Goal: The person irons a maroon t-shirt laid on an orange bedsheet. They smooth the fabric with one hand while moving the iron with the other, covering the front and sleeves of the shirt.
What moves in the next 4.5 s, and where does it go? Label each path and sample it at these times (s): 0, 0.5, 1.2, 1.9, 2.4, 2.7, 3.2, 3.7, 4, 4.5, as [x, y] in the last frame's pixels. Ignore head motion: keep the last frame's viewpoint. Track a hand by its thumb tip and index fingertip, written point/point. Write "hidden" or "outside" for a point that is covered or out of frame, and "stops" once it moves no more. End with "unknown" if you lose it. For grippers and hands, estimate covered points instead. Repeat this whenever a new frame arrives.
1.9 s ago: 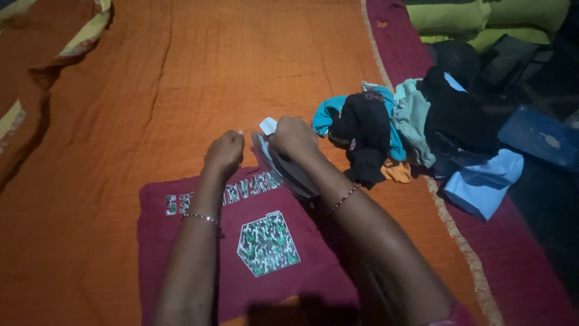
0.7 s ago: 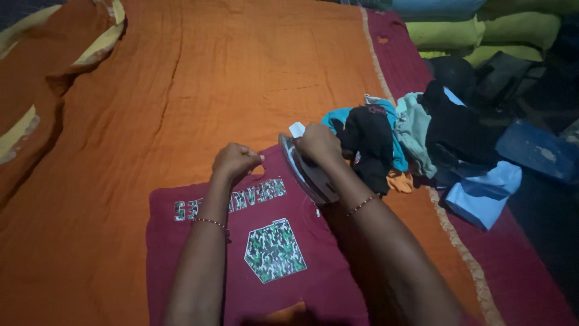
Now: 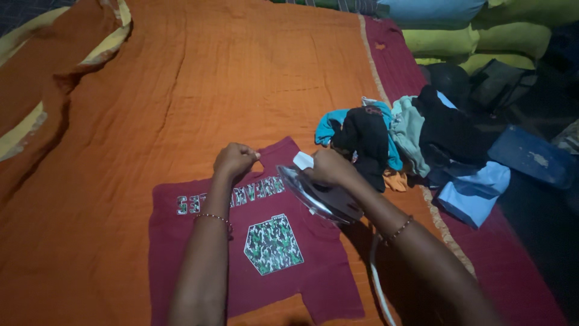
white and chrome electric iron: [322, 192] [297, 177] [311, 185] [313, 182] [321, 188] [308, 183] [303, 182] [293, 179] [291, 180] [285, 179]
left hand: [260, 155]/[253, 157] [258, 155]/[251, 157] [251, 169]/[251, 169] [243, 167]/[242, 169] [245, 170]/[240, 171] [239, 167]/[237, 170] [238, 168]/[233, 171] [231, 170]/[228, 171] [227, 171]/[224, 172] [227, 170]/[218, 172]
right hand: [304, 170]/[315, 166] [282, 152]/[292, 147] [297, 164]/[309, 158] [293, 162]/[313, 156] [307, 173]/[311, 166] [294, 166]/[308, 160] [292, 168]/[308, 162] [279, 168]/[297, 162] [279, 172]/[298, 165] [271, 170]/[287, 162]

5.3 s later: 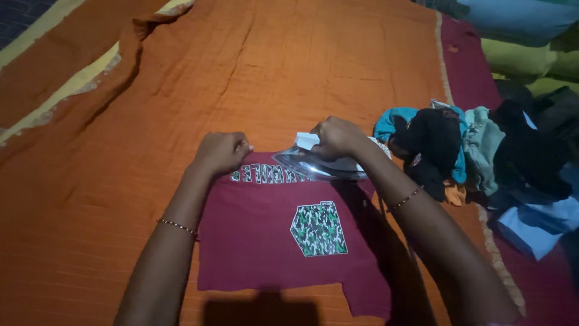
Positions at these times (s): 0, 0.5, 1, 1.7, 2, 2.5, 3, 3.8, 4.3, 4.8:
white and chrome electric iron: [321, 162] [314, 164] [305, 162] [289, 158] [290, 156] [272, 153] [263, 152] [260, 155] [266, 124] [320, 201]
left hand: [253, 149]/[244, 149] [251, 151]/[236, 153] [238, 152]/[232, 152] [229, 150]/[221, 140] [220, 154]/[206, 128] [209, 152]/[204, 132] [205, 152]/[199, 129] [204, 152]/[194, 138] [212, 185]/[205, 195] [225, 186]/[211, 187]
right hand: [307, 153]/[318, 146] [301, 156]/[310, 148] [294, 153]/[302, 146] [269, 150]/[282, 141] [271, 149]/[281, 138] [251, 146]/[261, 134] [241, 144]/[256, 133] [238, 149]/[251, 135] [257, 106]/[264, 95] [295, 166]/[324, 174]

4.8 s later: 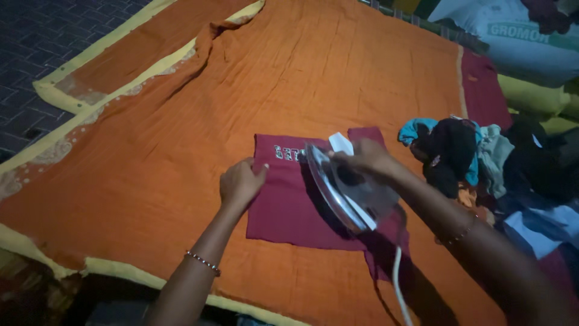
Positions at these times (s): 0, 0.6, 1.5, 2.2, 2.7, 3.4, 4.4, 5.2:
white and chrome electric iron: [348, 188] [353, 215] [334, 205] [309, 208] [294, 184] [286, 176] [308, 216] [316, 222]
left hand: [268, 166]/[254, 167] [268, 172]/[256, 176] [258, 184]/[250, 188] [259, 189]/[250, 192] [257, 191]/[249, 195] [243, 157]/[238, 164] [267, 143]/[260, 145] [263, 141]/[255, 137]
right hand: [331, 155]/[353, 167] [339, 179]/[343, 194] [324, 168]/[330, 183] [288, 178]/[297, 190] [274, 154]/[287, 163] [268, 148]/[281, 157] [288, 187]/[306, 197] [298, 195]/[312, 204]

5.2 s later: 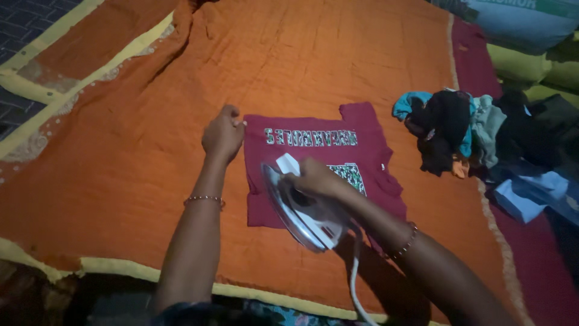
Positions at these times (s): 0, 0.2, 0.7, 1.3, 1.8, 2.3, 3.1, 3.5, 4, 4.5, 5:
white and chrome electric iron: [303, 205] [323, 219] [332, 220] [312, 208] [331, 219] [295, 188] [282, 183] [292, 207] [284, 197] [300, 223] [321, 224]
left hand: [245, 122]/[236, 118] [248, 137]/[235, 130] [251, 183]/[243, 181] [251, 184]/[243, 183] [248, 180]/[240, 186] [252, 186]/[240, 187] [234, 140]/[224, 142] [244, 144]/[230, 151] [240, 141]/[233, 145] stops
right hand: [284, 179]/[299, 187] [303, 190]/[314, 198] [310, 192]/[319, 200] [295, 178]/[308, 188] [309, 191]/[329, 197] [277, 165]/[299, 172] [271, 155]/[284, 153] [281, 196]/[295, 189] [266, 184]/[285, 180] [285, 225]/[304, 209] [304, 219]/[320, 208]

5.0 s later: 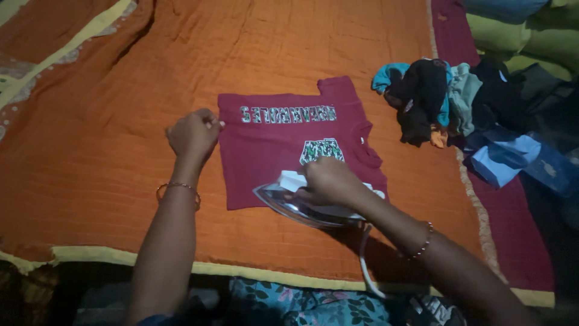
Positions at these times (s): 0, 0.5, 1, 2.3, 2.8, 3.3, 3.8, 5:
white and chrome electric iron: [310, 202] [293, 194] [365, 199] [297, 131] [297, 139] [286, 132] [274, 141] [257, 136]
left hand: [222, 124]/[215, 128] [221, 124]/[214, 127] [221, 118]/[214, 118] [254, 205]/[259, 199] [253, 207]/[258, 200] [261, 209]/[249, 206] [235, 195]/[225, 193] [236, 201]/[224, 203]
right hand: [293, 198]/[309, 186] [270, 193]/[287, 179] [348, 191]/[376, 192] [288, 128]/[293, 113] [287, 138]/[287, 121] [275, 131]/[289, 116] [258, 141]/[276, 125] [230, 124]/[254, 115]

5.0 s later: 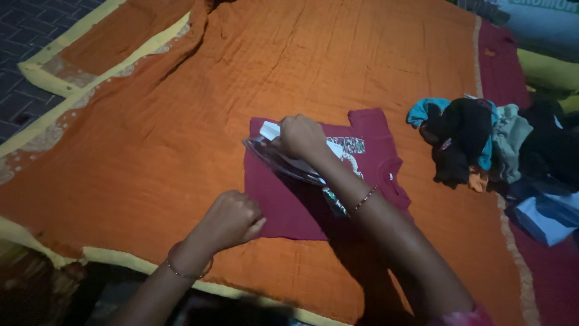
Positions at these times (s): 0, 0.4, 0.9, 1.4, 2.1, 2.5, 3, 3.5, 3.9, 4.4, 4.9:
white and chrome electric iron: [289, 158] [289, 182] [302, 230] [365, 250] [373, 168] [340, 155] [309, 165] [306, 162] [300, 160] [292, 153] [300, 150]
left hand: [262, 222]/[250, 223] [241, 164]/[234, 161] [253, 123]/[266, 132] [309, 192]/[307, 164] [293, 176]/[280, 145] [281, 187]/[254, 142] [259, 160]/[244, 141] [253, 119]/[242, 127] [252, 122]/[246, 123] [245, 121]/[244, 124] [237, 114]/[234, 119]
right hand: [264, 145]/[288, 138] [263, 165]/[284, 159] [284, 215]/[297, 208] [347, 229]/[357, 222] [368, 156]/[384, 147] [325, 148]/[339, 139] [304, 160]/[301, 144] [295, 157]/[304, 146] [294, 153]/[305, 148] [278, 132]/[293, 129] [280, 123]/[301, 123]

